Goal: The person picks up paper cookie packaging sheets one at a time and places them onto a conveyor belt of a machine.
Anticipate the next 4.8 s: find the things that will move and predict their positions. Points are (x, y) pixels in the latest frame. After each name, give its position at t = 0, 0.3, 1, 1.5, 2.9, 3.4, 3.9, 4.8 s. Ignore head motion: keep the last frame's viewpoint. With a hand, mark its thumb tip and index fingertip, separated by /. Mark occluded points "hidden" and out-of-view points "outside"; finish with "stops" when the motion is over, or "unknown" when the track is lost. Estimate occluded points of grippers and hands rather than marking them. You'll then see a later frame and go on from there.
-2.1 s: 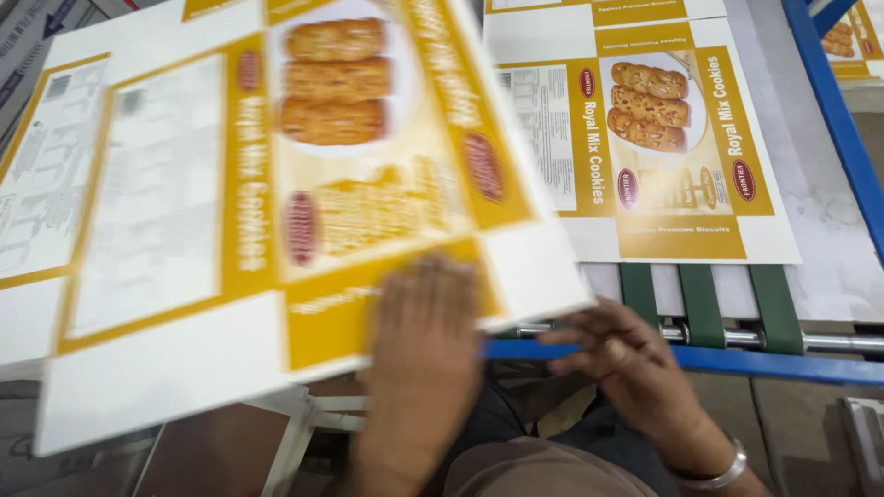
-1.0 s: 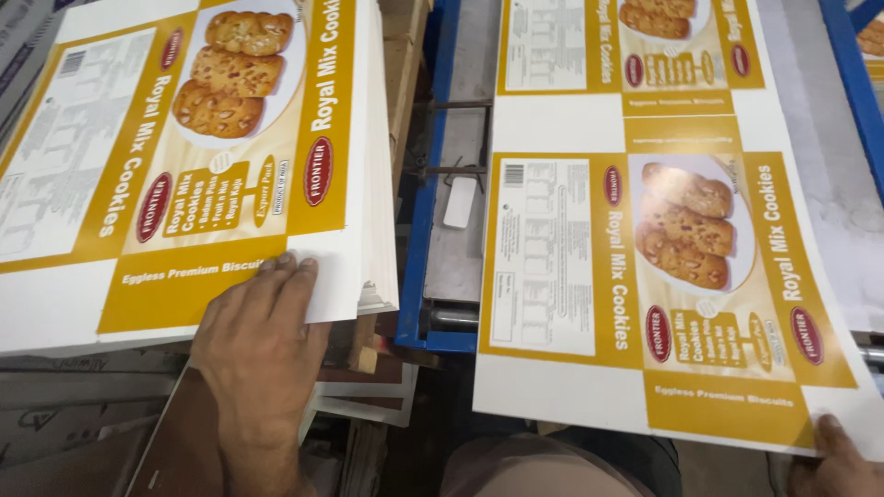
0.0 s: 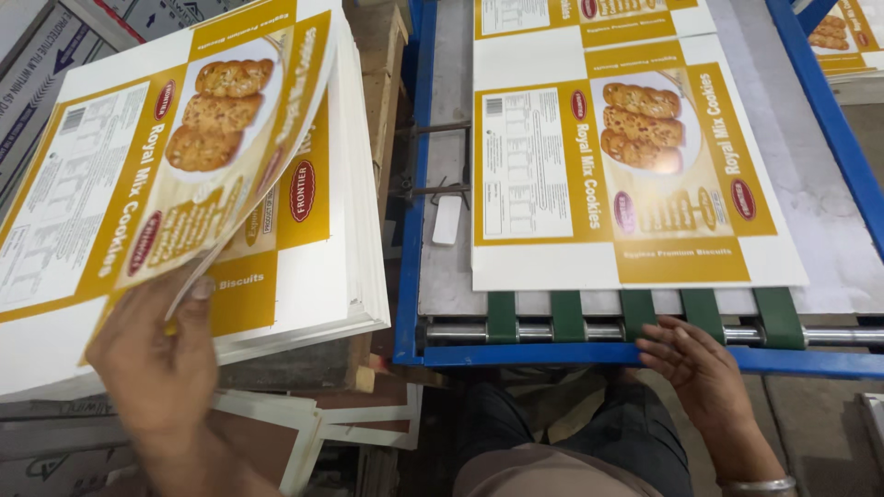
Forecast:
yellow cookie packaging sheet: (159, 173) (327, 197) (629, 200) (636, 256) (574, 37) (574, 37) (574, 37) hidden
yellow cookie packaging sheet: (283, 228) (283, 228) (152, 184) (161, 180) (437, 197) (623, 217) (628, 232) (571, 28)
yellow cookie packaging sheet: hidden hidden hidden hidden (146, 194) (157, 181) (172, 172) (284, 215)
left hand: (206, 288)/(200, 260) (527, 362)/(520, 303) (312, 321)/(296, 277) (307, 325)/(297, 288) (439, 384)/(396, 321) (310, 311)/(301, 275) (310, 319)/(302, 281) (522, 344)/(516, 293)
right hand: (681, 329)/(659, 317) (594, 332)/(566, 297) (809, 309)/(826, 295) (842, 394)/(841, 377) (688, 273)/(682, 251) (821, 337)/(830, 321) (847, 356)/(850, 348) (594, 328)/(564, 288)

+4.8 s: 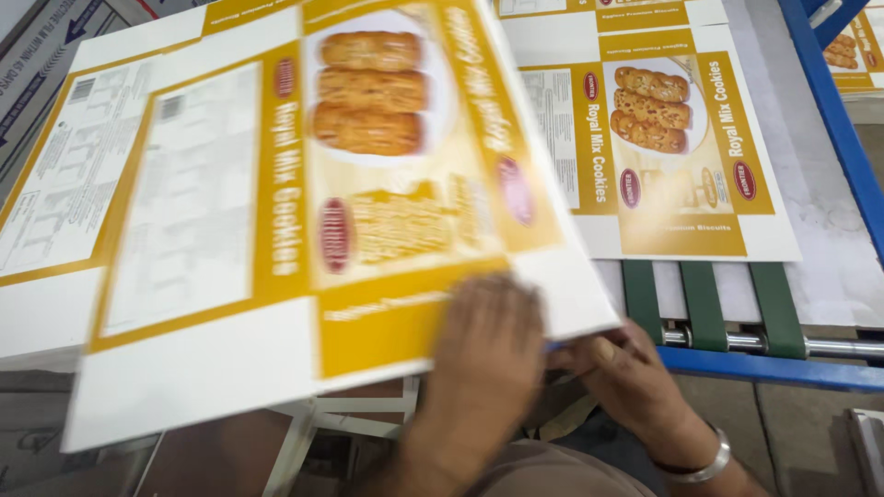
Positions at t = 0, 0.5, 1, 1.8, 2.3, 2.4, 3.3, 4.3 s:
yellow cookie packaging sheet: (318, 193) (585, 170) (636, 257) (624, 154) stops
yellow cookie packaging sheet: (83, 173) (83, 173) (182, 147) (180, 154) (364, 169) (390, 156) (638, 250) (579, 27)
yellow cookie packaging sheet: hidden hidden hidden hidden (136, 162) (136, 162) (187, 131) (150, 140)
left hand: (529, 341)/(526, 290) (375, 320)/(338, 264) (321, 296)/(321, 260) (305, 316)/(301, 264) (544, 351)/(532, 287) (560, 390)/(541, 317) (312, 287)/(310, 250) (204, 251)/(199, 214)
right hand: (600, 328)/(570, 288) (761, 279)/(777, 263) (810, 406)/(820, 382) (708, 330)/(691, 323) (593, 314)/(572, 281) (603, 285)/(593, 259) (820, 401)/(822, 385) (688, 320)/(672, 310)

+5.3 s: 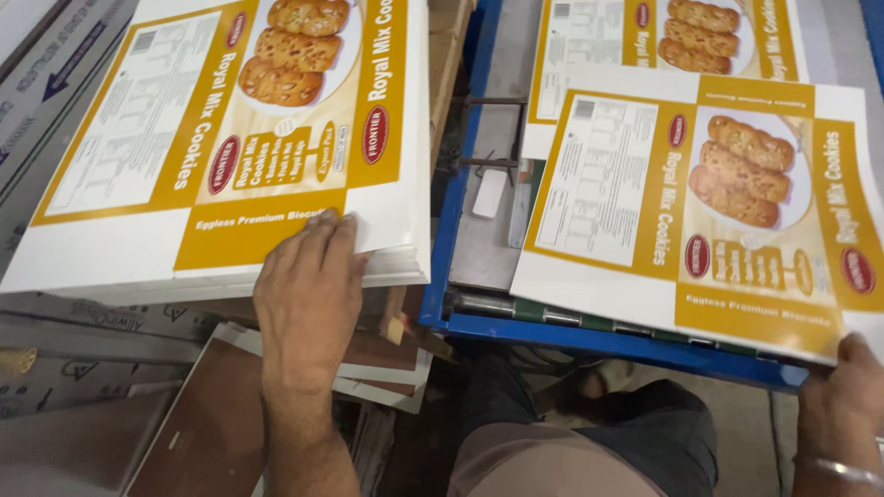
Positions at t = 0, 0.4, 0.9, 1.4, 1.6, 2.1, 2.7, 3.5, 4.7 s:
yellow cookie packaging sheet: (693, 200) (680, 265) (684, 197) (692, 134) (692, 134) (692, 134) (692, 134) (692, 134) hidden
yellow cookie packaging sheet: (235, 110) (252, 109) (252, 110) (259, 116) (255, 117) (258, 126) (484, 147) (672, 173) outside
yellow cookie packaging sheet: hidden hidden hidden hidden hidden hidden (224, 133) (249, 118) (598, 171)
left hand: (361, 258)/(347, 222) (362, 261)/(347, 222) (363, 265)/(344, 223) (364, 265)/(348, 227) (352, 247)/(342, 222) (345, 249)/(332, 216) (613, 369)/(610, 305) (351, 299)/(352, 251) (420, 325)/(398, 269)
right hand: (854, 333)/(835, 315) (829, 430)/(838, 415) (810, 309)/(814, 302) (750, 354)/(731, 346) (730, 362)/(709, 350) (737, 360)/(717, 345) (661, 283)/(644, 252) (827, 278)/(850, 285) (787, 278)/(788, 267)

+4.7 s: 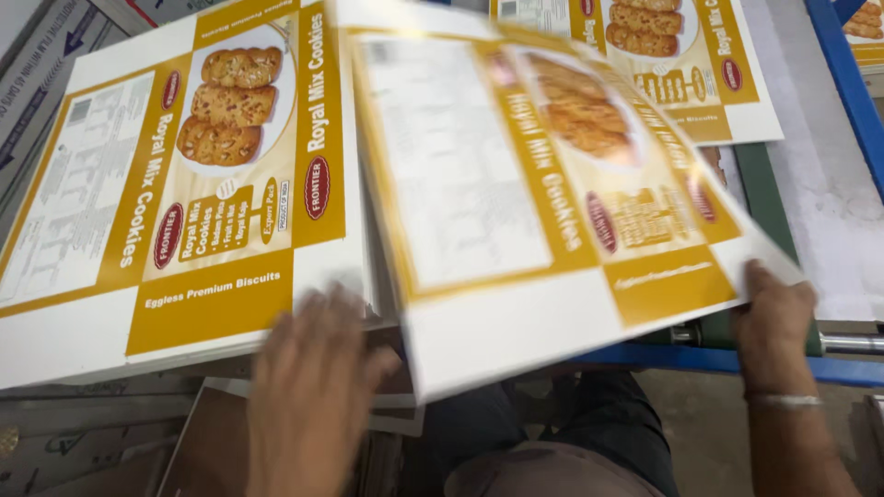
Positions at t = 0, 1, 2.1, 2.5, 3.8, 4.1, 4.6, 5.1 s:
yellow cookie packaging sheet: (559, 173) (632, 171) (586, 4) (586, 4) (586, 4) hidden hidden hidden
yellow cookie packaging sheet: (180, 177) (176, 186) (581, 153) (636, 205) outside stops
yellow cookie packaging sheet: hidden hidden (154, 157) (159, 163) (239, 179) (402, 165) (637, 183) (644, 215)
yellow cookie packaging sheet: hidden hidden hidden hidden (23, 186) (23, 186) (173, 157) (178, 153)
left hand: (387, 357)/(357, 303) (326, 328)/(313, 294) (376, 320)/(340, 260) (325, 301)/(316, 266) (413, 308)/(404, 255) (515, 374)/(479, 299) (330, 303)/(320, 265) (319, 302)/(313, 262)
right hand: (753, 259)/(754, 247) (762, 280)/(759, 270) (773, 261)/(765, 239) (834, 328)/(811, 317) (611, 315)/(581, 280) (640, 260)/(635, 243) (817, 295)/(824, 295) (812, 353)/(833, 336)

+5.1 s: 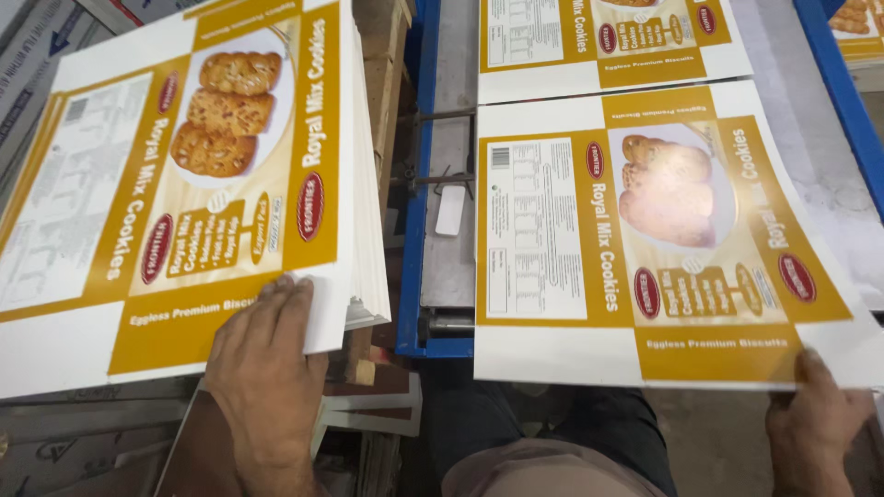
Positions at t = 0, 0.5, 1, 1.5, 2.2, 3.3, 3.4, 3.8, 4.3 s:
yellow cookie packaging sheet: (631, 232) (603, 152) (603, 152) (603, 152) (603, 152) hidden hidden hidden hidden
yellow cookie packaging sheet: (168, 179) (168, 191) (299, 199) (573, 172) (635, 239) (583, 134) stops
yellow cookie packaging sheet: hidden hidden (65, 197) (65, 197) (176, 175) (314, 201) (342, 191) (591, 163) (626, 244)
yellow cookie packaging sheet: hidden hidden hidden hidden hidden (72, 213) (72, 213) (72, 213) (159, 162)
left hand: (313, 321)/(306, 282) (311, 350)/(303, 292) (530, 344)/(530, 288) (339, 319)/(302, 264) (307, 314)/(304, 281) (548, 371)/(529, 299) (537, 387)/(504, 308) (334, 305)/(297, 257) (302, 311)/(294, 268)
right hand: (808, 355)/(828, 338) (714, 306)/(697, 300) (594, 338)/(558, 298) (772, 269)/(782, 252) (850, 368)/(837, 353) (581, 315)/(563, 273) (593, 281)/(585, 251) (772, 269)/(785, 253) (801, 387)/(797, 380)

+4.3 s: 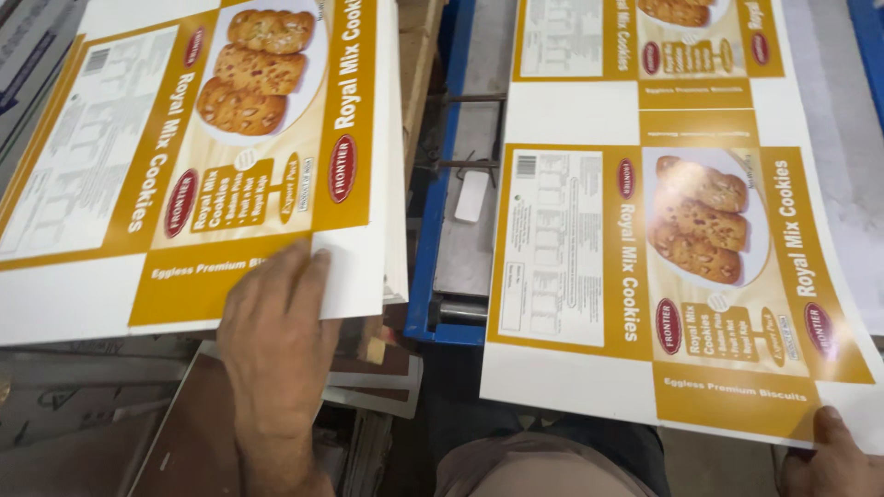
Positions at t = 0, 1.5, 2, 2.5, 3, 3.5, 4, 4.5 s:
yellow cookie packaging sheet: (652, 255) (634, 14) (634, 14) (634, 14) (634, 14) hidden hidden hidden
yellow cookie packaging sheet: (193, 135) (459, 175) (646, 204) (649, 248) (649, 176) (652, 30) stops
yellow cookie packaging sheet: hidden (141, 159) (162, 147) (176, 136) (177, 138) (239, 165) (537, 177) (653, 238)
yellow cookie packaging sheet: hidden hidden hidden hidden hidden (61, 158) (61, 158) (177, 127)
left hand: (323, 301)/(320, 257) (460, 364)/(412, 283) (331, 281)/(308, 244) (324, 296)/(308, 251) (315, 316)/(304, 264) (369, 309)/(366, 263) (401, 341)/(362, 276) (314, 284)/(313, 250)
right hand: (816, 415)/(811, 408) (708, 270)/(709, 237) (825, 355)/(808, 337) (851, 400)/(833, 382) (744, 303)/(729, 292) (626, 324)/(598, 295) (734, 268)/(740, 248) (831, 385)/(845, 373)

